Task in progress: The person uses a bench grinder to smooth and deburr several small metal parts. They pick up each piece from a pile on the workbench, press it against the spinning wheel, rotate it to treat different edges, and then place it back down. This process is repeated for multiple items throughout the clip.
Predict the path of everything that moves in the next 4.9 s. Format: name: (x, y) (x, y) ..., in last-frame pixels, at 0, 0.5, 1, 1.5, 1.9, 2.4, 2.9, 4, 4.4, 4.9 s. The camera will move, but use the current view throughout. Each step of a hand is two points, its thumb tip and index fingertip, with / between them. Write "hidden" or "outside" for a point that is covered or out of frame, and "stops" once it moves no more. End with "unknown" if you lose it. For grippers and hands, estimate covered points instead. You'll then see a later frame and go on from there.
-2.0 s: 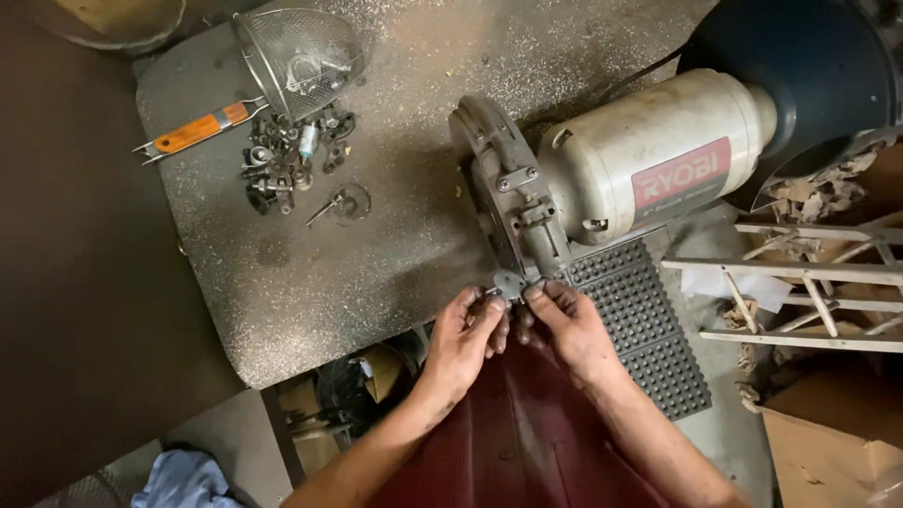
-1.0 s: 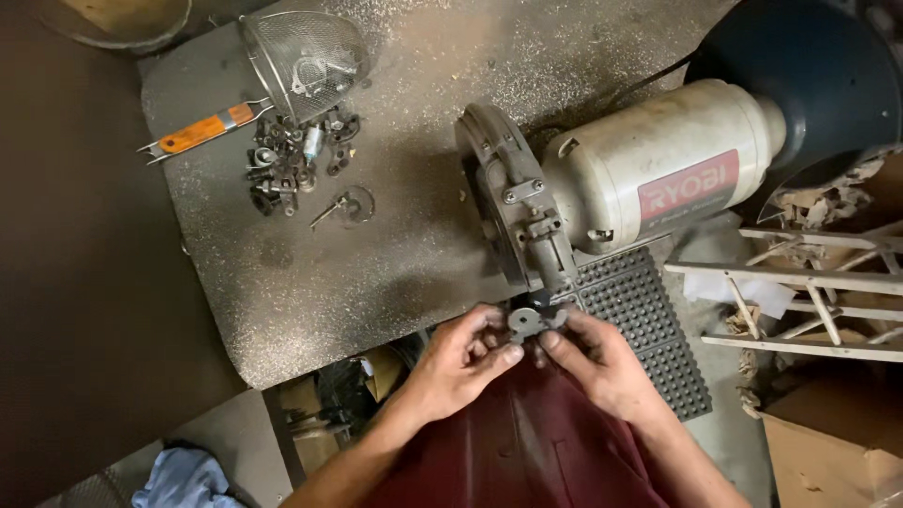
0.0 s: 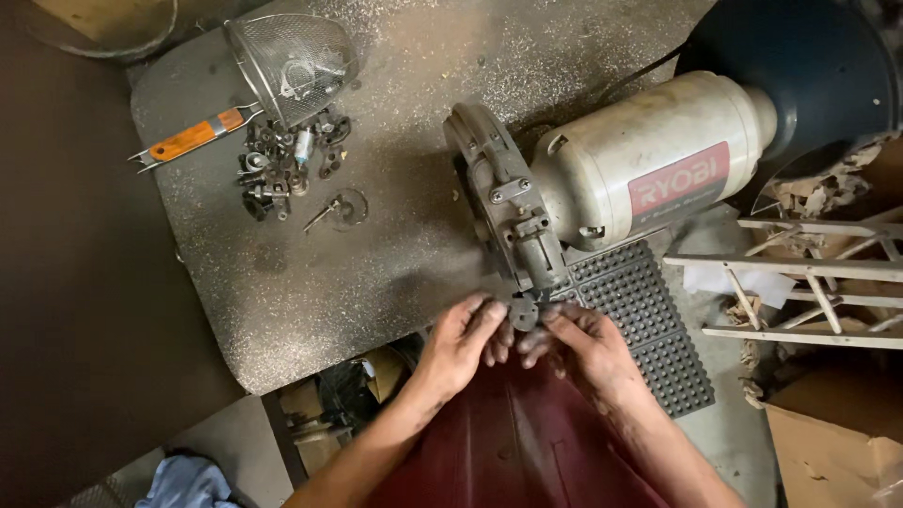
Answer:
flat notched metal plate: (523, 312) (505, 285) (513, 291) (512, 287) (518, 290) (526, 332) (523, 318) (531, 317) (493, 324) (369, 329)
left hand: (495, 312)/(505, 321) (479, 278)/(494, 295) (489, 291)/(511, 303) (488, 287)/(515, 299) (505, 295)/(526, 298) (499, 352)/(512, 330) (507, 355)/(505, 334) (514, 327)/(519, 329) (494, 335)/(490, 334) (363, 337)/(370, 327)
right hand: (547, 312)/(535, 320) (530, 290)/(531, 302) (537, 288)/(541, 304) (530, 287)/(527, 315) (544, 283)/(534, 306) (560, 331)/(537, 317) (531, 343)/(527, 347) (525, 337)/(545, 342) (507, 339)/(517, 344) (381, 340)/(387, 340)

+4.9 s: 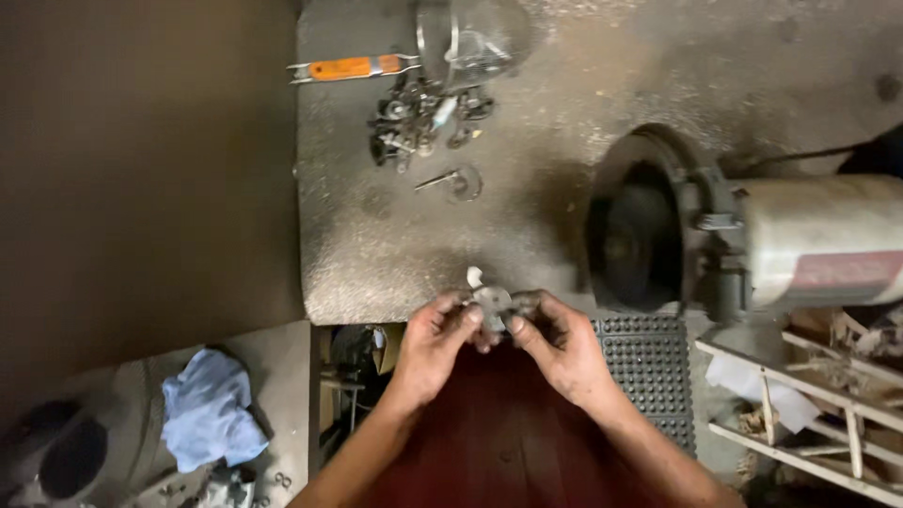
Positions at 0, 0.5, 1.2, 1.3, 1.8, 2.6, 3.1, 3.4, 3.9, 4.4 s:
flat notched metal plate: (490, 302) (475, 287) (420, 210) (399, 159) hidden hidden hidden hidden hidden hidden
silver cylindrical part with teal end: (444, 111) (444, 111) (444, 111) (444, 111) (444, 111) (481, 212) (581, 326) (626, 351) (619, 329) (632, 332)
left hand: (482, 307)/(486, 300) (480, 303)/(473, 307) (411, 224)/(423, 239) (393, 176)/(407, 192) (407, 65)/(414, 63) (472, 223)/(474, 192) (585, 333)/(590, 300) (628, 356)/(620, 339) (612, 325)/(606, 319) (627, 324)/(621, 333)
right hand: (502, 316)/(501, 318) (502, 303)/(501, 297) (474, 240)/(467, 259) (456, 242)/(455, 257) (479, 234)/(476, 246) (512, 251)/(519, 242) (595, 355)/(590, 331) (629, 376)/(624, 362) (639, 343)/(627, 367) (662, 326)/(650, 353)

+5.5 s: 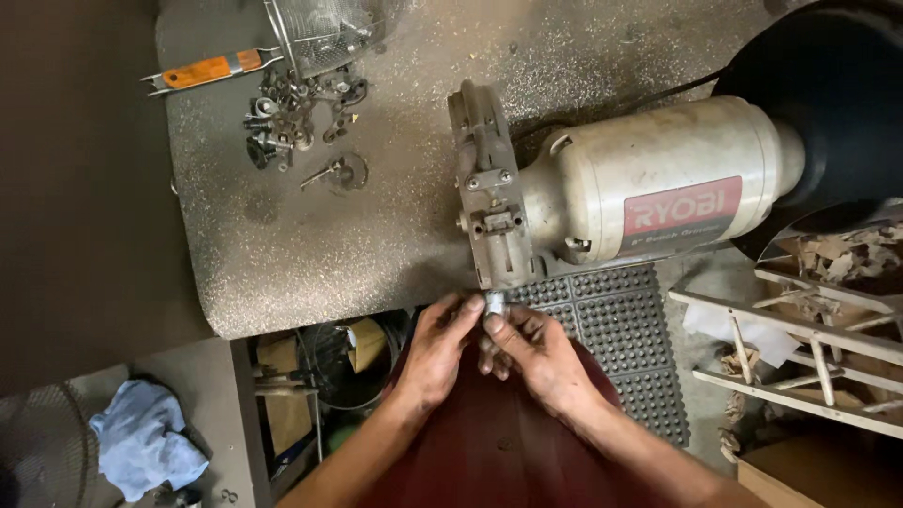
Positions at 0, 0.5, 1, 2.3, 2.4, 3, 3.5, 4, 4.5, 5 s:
silver cylindrical part with teal end: (494, 302) (502, 303) (502, 304) (509, 304) (509, 305) (497, 301) (501, 299) (513, 312) (501, 301) (508, 315)
left hand: (488, 299)/(492, 314) (490, 303)/(498, 324) (500, 299)/(507, 315) (495, 295)/(495, 301) (495, 293)/(495, 299) (483, 297)/(492, 316) (492, 293)/(504, 314) (496, 319)/(506, 330) (492, 302)/(499, 318) (496, 319)/(504, 337)
right hand: (491, 319)/(485, 336) (494, 323)/(494, 341) (492, 320)/(493, 337) (484, 309)/(511, 316) (484, 310)/(511, 317) (500, 315)/(496, 321) (503, 306)/(504, 314) (507, 333)/(524, 340) (495, 311)/(507, 321) (500, 338)/(518, 339)

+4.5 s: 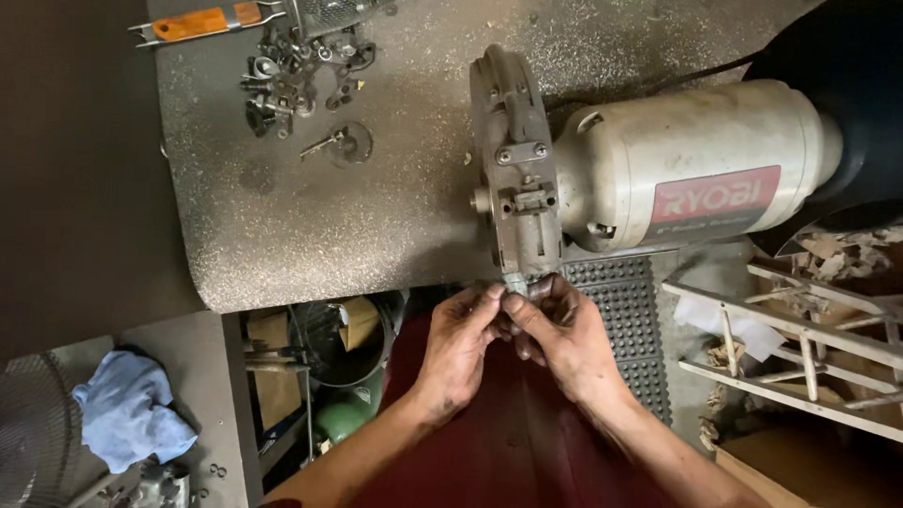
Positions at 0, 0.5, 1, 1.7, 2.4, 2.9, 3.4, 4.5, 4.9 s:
silver cylindrical part with teal end: (515, 285) (522, 301) (517, 290) (518, 287) (523, 315) (523, 336) (519, 288) (522, 312) (510, 284)
left hand: (505, 286)/(510, 303) (509, 303)/(516, 322) (518, 289)/(524, 305) (506, 279)/(517, 302) (506, 316)/(522, 321) (506, 349)/(522, 322) (500, 285)/(506, 295) (489, 324)/(491, 297) (482, 274)/(485, 275)
right hand: (508, 296)/(518, 306) (513, 324)/(529, 325) (515, 306)/(511, 315) (510, 298)/(514, 315) (515, 341)/(526, 336) (504, 362)/(534, 344) (505, 300)/(528, 307) (532, 339)/(541, 301) (536, 296)/(535, 290)

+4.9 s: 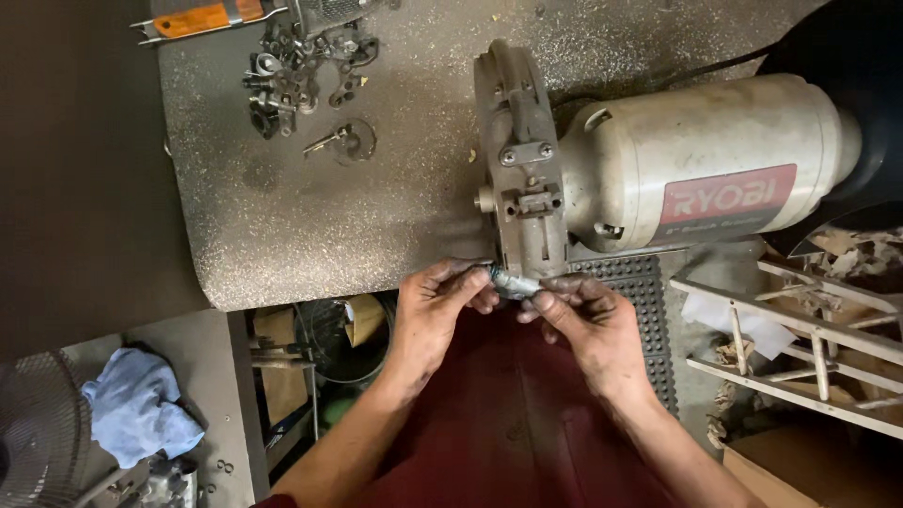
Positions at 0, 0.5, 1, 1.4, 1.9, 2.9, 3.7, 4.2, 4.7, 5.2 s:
silver cylindrical part with teal end: (514, 285) (513, 281) (513, 281) (512, 283) (509, 283) (508, 277) (508, 279) (502, 276) stops
left hand: (485, 274)/(488, 275) (486, 269)/(489, 274) (484, 267)/(484, 274) (484, 263)/(484, 273) (483, 258)/(481, 271) (487, 259)/(486, 269) (485, 255)/(481, 267) (484, 254)/(478, 269) (482, 254)/(479, 269) (482, 265)/(478, 275)
right hand: (540, 297)/(539, 290) (539, 292)/(535, 308) (542, 286)/(538, 312) (544, 284)/(534, 313) (537, 290)/(534, 315) (519, 280)/(519, 346) (508, 285)/(527, 329) (525, 273)/(507, 320) (519, 290)/(516, 340) (527, 270)/(506, 323)

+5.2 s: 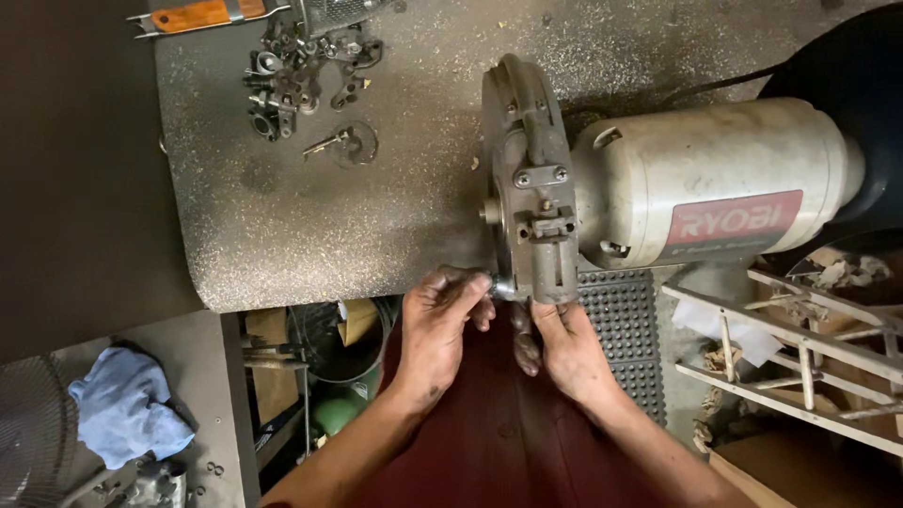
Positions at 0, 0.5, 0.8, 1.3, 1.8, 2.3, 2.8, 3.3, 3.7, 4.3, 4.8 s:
left hand: (488, 279)/(483, 288) (487, 266)/(480, 283) (489, 266)/(483, 280) (489, 259)/(480, 275) (492, 260)/(482, 274) (495, 263)/(486, 282) (490, 254)/(480, 273) (491, 283)/(489, 289) (489, 272)/(488, 286) (485, 259)/(482, 281) (485, 256)/(479, 275)
right hand: (533, 285)/(511, 337) (522, 298)/(522, 341) (519, 301)/(521, 339) (508, 313)/(517, 337) (528, 284)/(521, 344) (529, 296)/(519, 342) (524, 303)/(523, 358) (544, 286)/(533, 334) (521, 315)/(540, 343) (515, 311)/(541, 317) (513, 305)/(522, 352)

